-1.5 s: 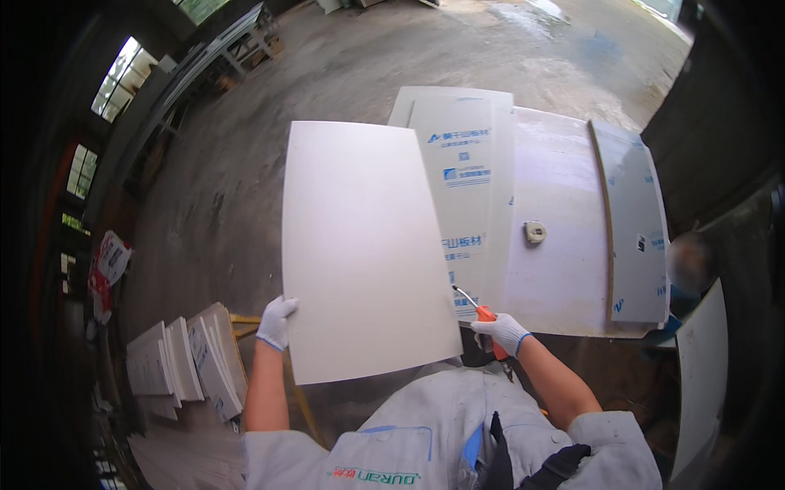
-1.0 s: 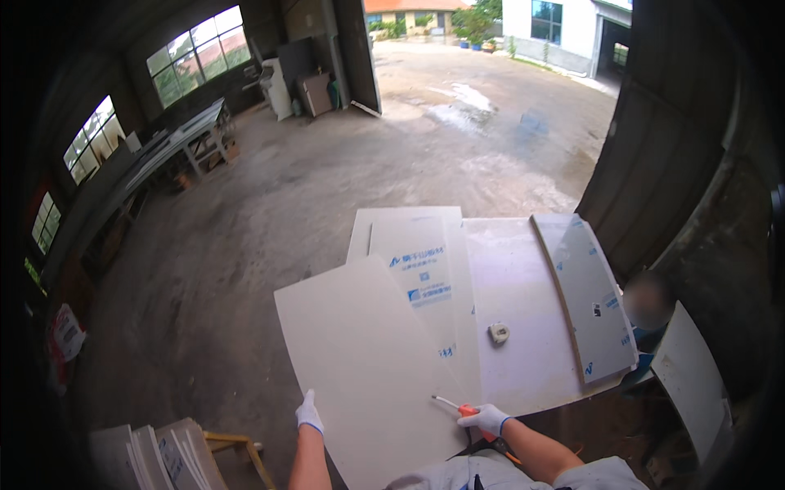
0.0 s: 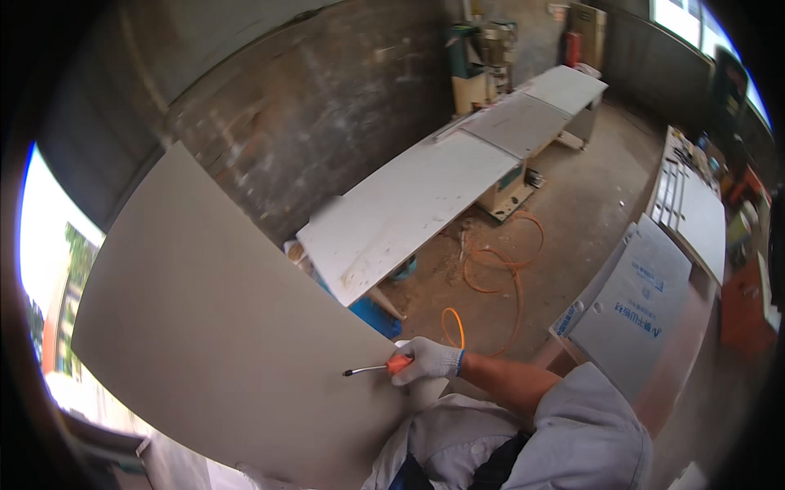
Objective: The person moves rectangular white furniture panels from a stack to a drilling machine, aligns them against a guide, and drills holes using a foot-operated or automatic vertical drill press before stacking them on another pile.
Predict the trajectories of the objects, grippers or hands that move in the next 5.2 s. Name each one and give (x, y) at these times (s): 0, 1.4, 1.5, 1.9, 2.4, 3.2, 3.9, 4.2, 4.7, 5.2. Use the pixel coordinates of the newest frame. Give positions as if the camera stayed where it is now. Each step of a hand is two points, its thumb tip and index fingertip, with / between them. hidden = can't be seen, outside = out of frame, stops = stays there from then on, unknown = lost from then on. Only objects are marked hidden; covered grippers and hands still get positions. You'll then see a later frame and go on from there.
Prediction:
wide white furniture panel: (227, 343) (570, 149) (571, 145) (576, 126) (557, 119) (545, 127) (537, 121) (537, 121) (539, 118) (541, 113)
orange air blow gun with hose: (400, 364) (602, 181) (603, 173) (607, 156) (584, 138) (593, 125) (584, 119) (585, 118) (582, 123) (578, 109)
left hand: (236, 457)/(241, 439) (526, 142)/(522, 155) (529, 139)/(525, 152) (535, 125)/(532, 135) (552, 171)/(556, 177) (534, 174)/(539, 179) (532, 164)/(540, 171) stops
right hand: (397, 383)/(393, 373) (595, 176)/(597, 184) (596, 170)/(599, 178) (601, 153)/(603, 159) (583, 139)/(583, 143) (588, 126)/(589, 129) (580, 120)/(582, 122) (579, 120)/(583, 122) (583, 127)/(582, 130) (579, 114)/(582, 114)

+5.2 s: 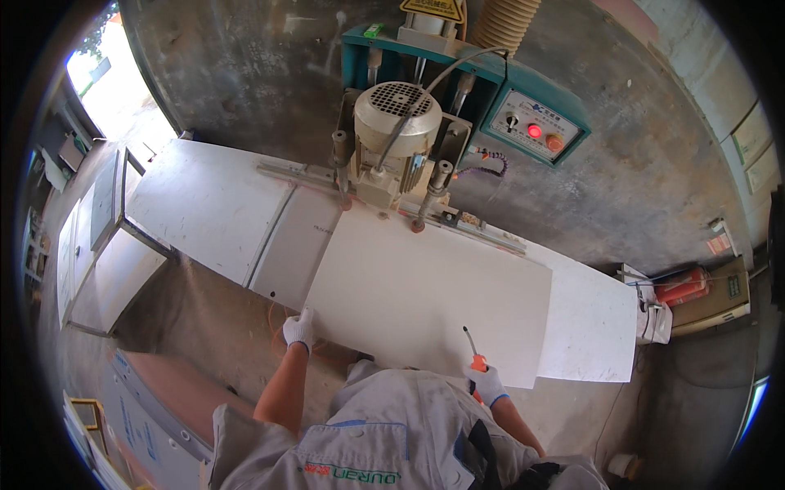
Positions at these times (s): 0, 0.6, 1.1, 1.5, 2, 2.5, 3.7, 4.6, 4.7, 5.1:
wide white furniture panel: (432, 299) (432, 305) (414, 310) (343, 282) (305, 259) (303, 256) (304, 255) (302, 259) (303, 259) (283, 292)
orange air blow gun with hose: (480, 365) (502, 378) (524, 372) (457, 352) (393, 328) (388, 328) (449, 333) (525, 365) (518, 363) (408, 333)
left hand: (308, 308)/(309, 320) (368, 337)/(372, 341) (344, 346)/(355, 343) (269, 317)/(279, 316) (270, 297)/(275, 300) (267, 298)/(271, 302) (331, 318)/(331, 319) (354, 327)/(363, 329) (355, 325)/(365, 327) (301, 395)/(308, 389)
right hand: (465, 370)/(469, 374) (490, 385)/(494, 389) (511, 380)/(515, 376) (443, 361)/(444, 357) (383, 341)/(401, 331) (379, 341)/(396, 333) (437, 338)/(440, 339) (499, 366)/(501, 367) (504, 363)/(504, 365) (408, 338)/(422, 331)

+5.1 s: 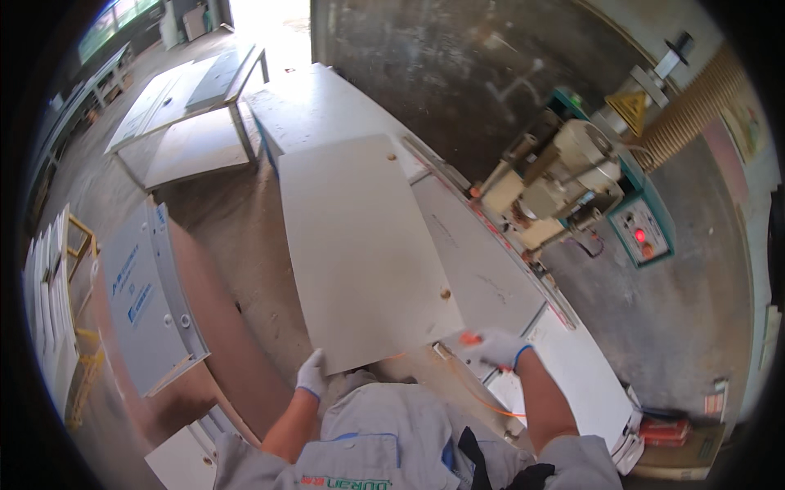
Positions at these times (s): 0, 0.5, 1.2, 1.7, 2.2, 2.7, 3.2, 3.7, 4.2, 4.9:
wide white furniture panel: (362, 251) (335, 263) (261, 335) (193, 430) (154, 376) (145, 316) (131, 291) (149, 330) stops
orange air blow gun with hose: (471, 341) (457, 250) (352, 226) (222, 338) (230, 269) (234, 253) (206, 203) (185, 149) (210, 96) (158, 135)
left hand: (320, 351)/(329, 349) (315, 353)/(318, 345) (277, 415)/(262, 403) outside (193, 464)/(188, 460) (183, 382)/(165, 386) (157, 276)/(140, 278) (142, 194)/(134, 198) (148, 155)/(145, 162) (125, 162)/(120, 166)
right hand: (472, 344)/(481, 344) (443, 250)/(448, 257) (343, 236)/(339, 237) (220, 353)/(225, 346) (239, 289)/(244, 282) (236, 253)/(242, 245) (207, 198)/(211, 190) (184, 143)/(191, 143) (205, 105)/(209, 105) (153, 138)/(158, 142)

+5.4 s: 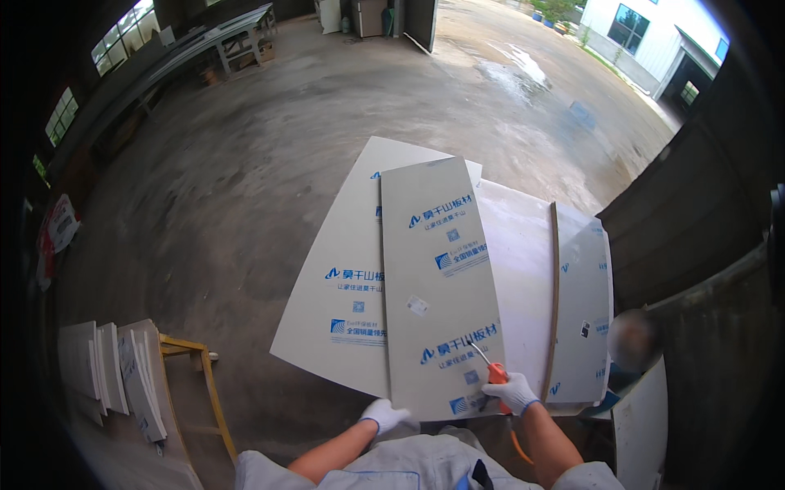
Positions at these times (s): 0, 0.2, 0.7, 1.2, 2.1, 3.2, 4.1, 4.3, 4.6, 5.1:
narrow white panel with blue logos on one side: (442, 282) (485, 312) (543, 406) (560, 389) (641, 461) hidden hidden hidden outside outside
orange air blow gun with hose: (497, 374) (549, 417) outside outside hidden hidden hidden hidden hidden hidden
left hand: (411, 411)/(397, 410) (451, 395)/(460, 394) (535, 355)/(552, 355) (626, 348)/(630, 353) (680, 474)/(680, 471) unknown
right hand: (485, 390)/(493, 387) (536, 433)/(545, 425) outside outside unknown

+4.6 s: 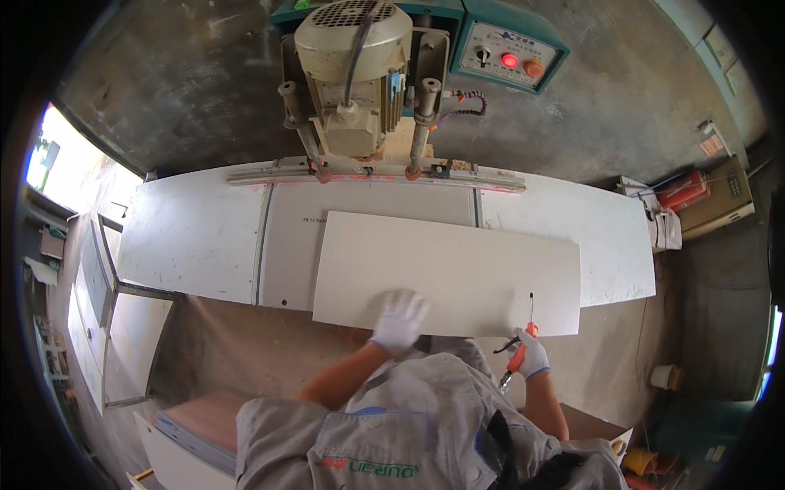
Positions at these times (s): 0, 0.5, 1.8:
narrow white panel with blue logos on one side: (449, 276) (449, 240) (443, 232)
orange air blow gun with hose: (529, 336) (534, 291) (516, 309)
left hand: (419, 328)/(423, 304) (355, 295)/(326, 260) (361, 291)/(333, 259)
right hand: (520, 333)/(517, 335) (524, 285)/(525, 290) (506, 315)/(504, 314)

